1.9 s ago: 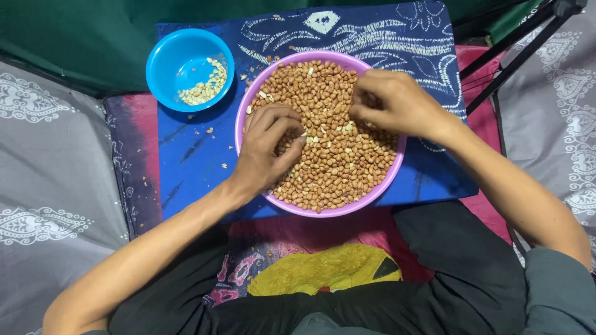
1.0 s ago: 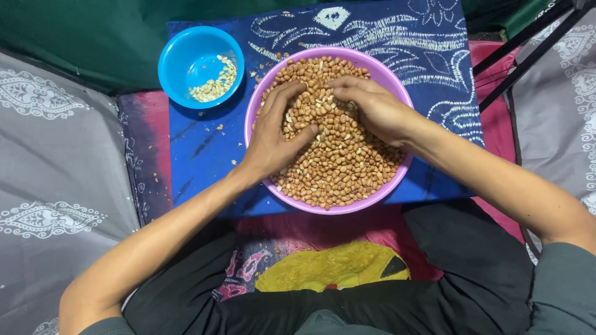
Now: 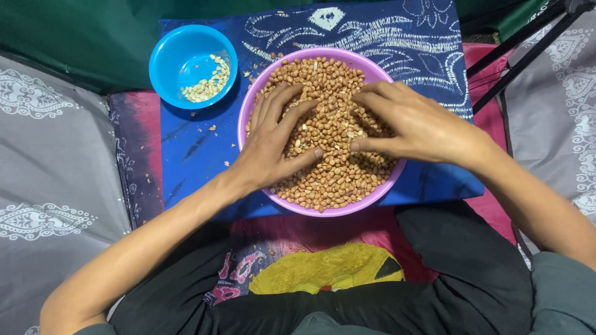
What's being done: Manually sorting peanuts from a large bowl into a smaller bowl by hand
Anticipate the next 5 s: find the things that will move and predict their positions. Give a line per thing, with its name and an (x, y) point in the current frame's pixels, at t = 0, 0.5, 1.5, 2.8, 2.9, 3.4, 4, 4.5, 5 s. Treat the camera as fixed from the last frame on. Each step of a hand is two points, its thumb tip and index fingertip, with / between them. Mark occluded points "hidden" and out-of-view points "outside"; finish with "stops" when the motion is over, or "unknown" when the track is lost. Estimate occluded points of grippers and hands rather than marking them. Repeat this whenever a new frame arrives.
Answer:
left hand: (323, 151)/(317, 101) (324, 160)/(316, 100) (322, 215)/(325, 212) (326, 140)/(304, 90) (331, 142)/(312, 87) (364, 153)/(358, 103) (303, 87)/(303, 52) (318, 112)/(312, 61) (330, 150)/(327, 97)
right hand: (349, 148)/(359, 104) (356, 140)/(338, 92) (359, 212)/(343, 209) (369, 109)/(360, 81) (366, 109)/(357, 82) (358, 114)/(352, 79) (346, 39)/(325, 35) (330, 63)/(313, 64) (343, 73)/(317, 81)

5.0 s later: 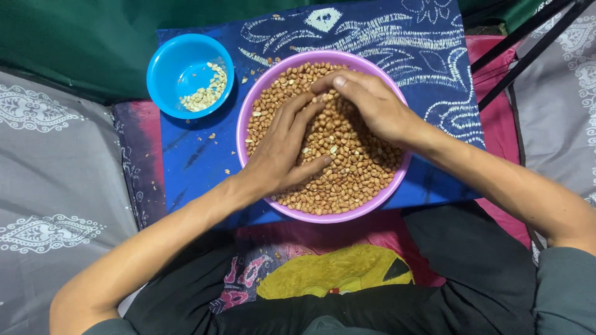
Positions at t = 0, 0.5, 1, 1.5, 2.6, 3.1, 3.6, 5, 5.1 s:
left hand: (328, 156)/(324, 104) (293, 137)/(296, 109) (312, 137)/(293, 93) (318, 128)/(309, 86) (305, 139)/(311, 131) (311, 130)/(316, 116) (309, 133)/(289, 85) (298, 128)/(296, 101) (295, 125)/(293, 101)
right hand: (338, 80)/(313, 88) (365, 77)/(346, 79) (354, 100)/(343, 104) (331, 99)/(312, 98) (353, 122)/(350, 119) (364, 110)/(355, 105) (359, 110)/(349, 84) (349, 101)/(333, 80) (357, 95)/(340, 81)

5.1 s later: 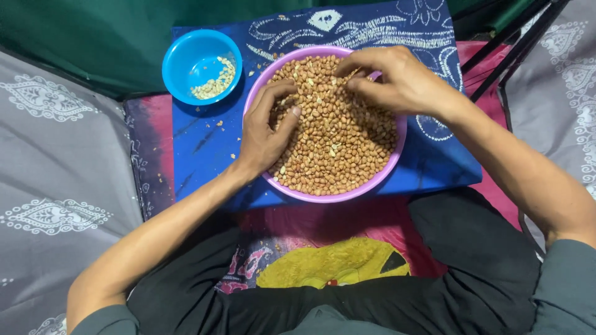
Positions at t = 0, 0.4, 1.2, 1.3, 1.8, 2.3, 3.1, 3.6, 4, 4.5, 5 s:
left hand: (298, 111)/(296, 90) (300, 112)/(294, 89) (283, 112)/(283, 92) (297, 112)/(291, 88) (298, 97)/(303, 87) (298, 122)/(304, 113) (278, 115)/(285, 105) (269, 118)/(280, 114) (279, 173)/(285, 172) (296, 174)/(299, 175) (293, 137)/(292, 135)
right hand: (354, 83)/(339, 72) (349, 85)/(343, 86) (374, 81)/(363, 83) (367, 88)/(356, 93) (350, 92)/(340, 93) (338, 122)/(339, 117) (357, 113)/(351, 107) (357, 106)/(358, 104) (348, 85)/(343, 78) (377, 116)/(369, 117) (359, 132)/(346, 136)

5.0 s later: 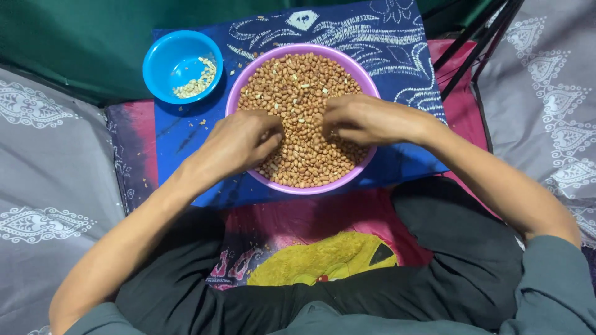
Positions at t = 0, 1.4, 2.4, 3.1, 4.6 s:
left hand: (278, 138)/(277, 137) (264, 103)/(266, 95) (298, 99)/(302, 93) (283, 94)/(287, 85) (273, 89)/(276, 88)
right hand: (341, 132)/(329, 136) (343, 88)/(338, 91) (317, 100)/(318, 94) (323, 86)/(335, 95) (331, 82)/(329, 76)

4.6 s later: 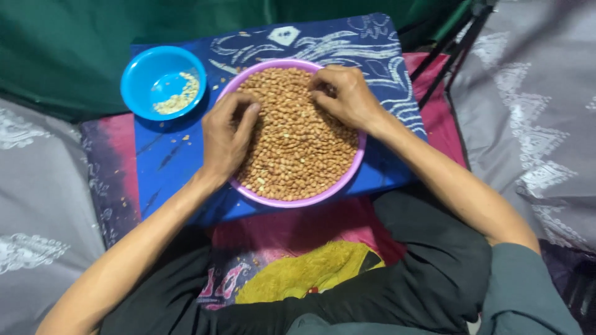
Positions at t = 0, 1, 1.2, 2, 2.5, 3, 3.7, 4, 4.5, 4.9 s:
pale split peanut: hidden (264, 109) (264, 110) (282, 108) (291, 106) hidden hidden hidden hidden hidden
pale split peanut: hidden hidden hidden hidden hidden (264, 116) (264, 116) (264, 116) (263, 116) (229, 101)
left hand: (258, 106)/(261, 105) (270, 110)/(269, 103) (268, 112)/(269, 103) (286, 114)/(285, 102) (295, 110)/(288, 98) (251, 89)/(256, 81) (172, 69)/(171, 69) (235, 98)/(236, 92) (265, 120)/(264, 113) (241, 100)/(248, 91)
right hand: (314, 97)/(312, 91) (312, 105)/(310, 98) (314, 101)/(309, 95) (304, 109)/(298, 103) (298, 108)/(293, 103) (306, 100)/(304, 97) (321, 88)/(321, 86) (319, 91)/(316, 88) (309, 115)/(306, 109) (318, 102)/(312, 99)

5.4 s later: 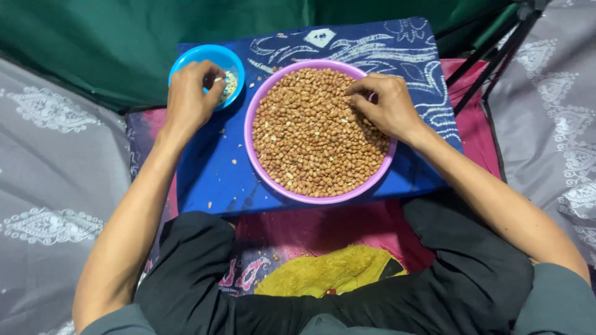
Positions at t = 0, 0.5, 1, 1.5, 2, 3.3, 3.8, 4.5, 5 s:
small blue plastic bowl: (207, 78) (207, 78) (207, 78) (207, 78) (200, 85) (195, 103) stops
left hand: (221, 83)/(220, 78) (217, 85)/(219, 78) (249, 77)/(251, 80) (247, 60)/(246, 62) (220, 82)/(203, 40) (313, 159)/(314, 113) (317, 151)/(294, 104) (288, 146)/(291, 106) (278, 136)/(291, 109)
right hand: (354, 99)/(349, 93) (355, 101)/(348, 93) (353, 105)/(346, 97) (355, 102)/(347, 95) (352, 101)/(346, 97) (348, 102)/(336, 101) (332, 115)/(323, 122) (318, 113)/(300, 117) (337, 113)/(321, 105)

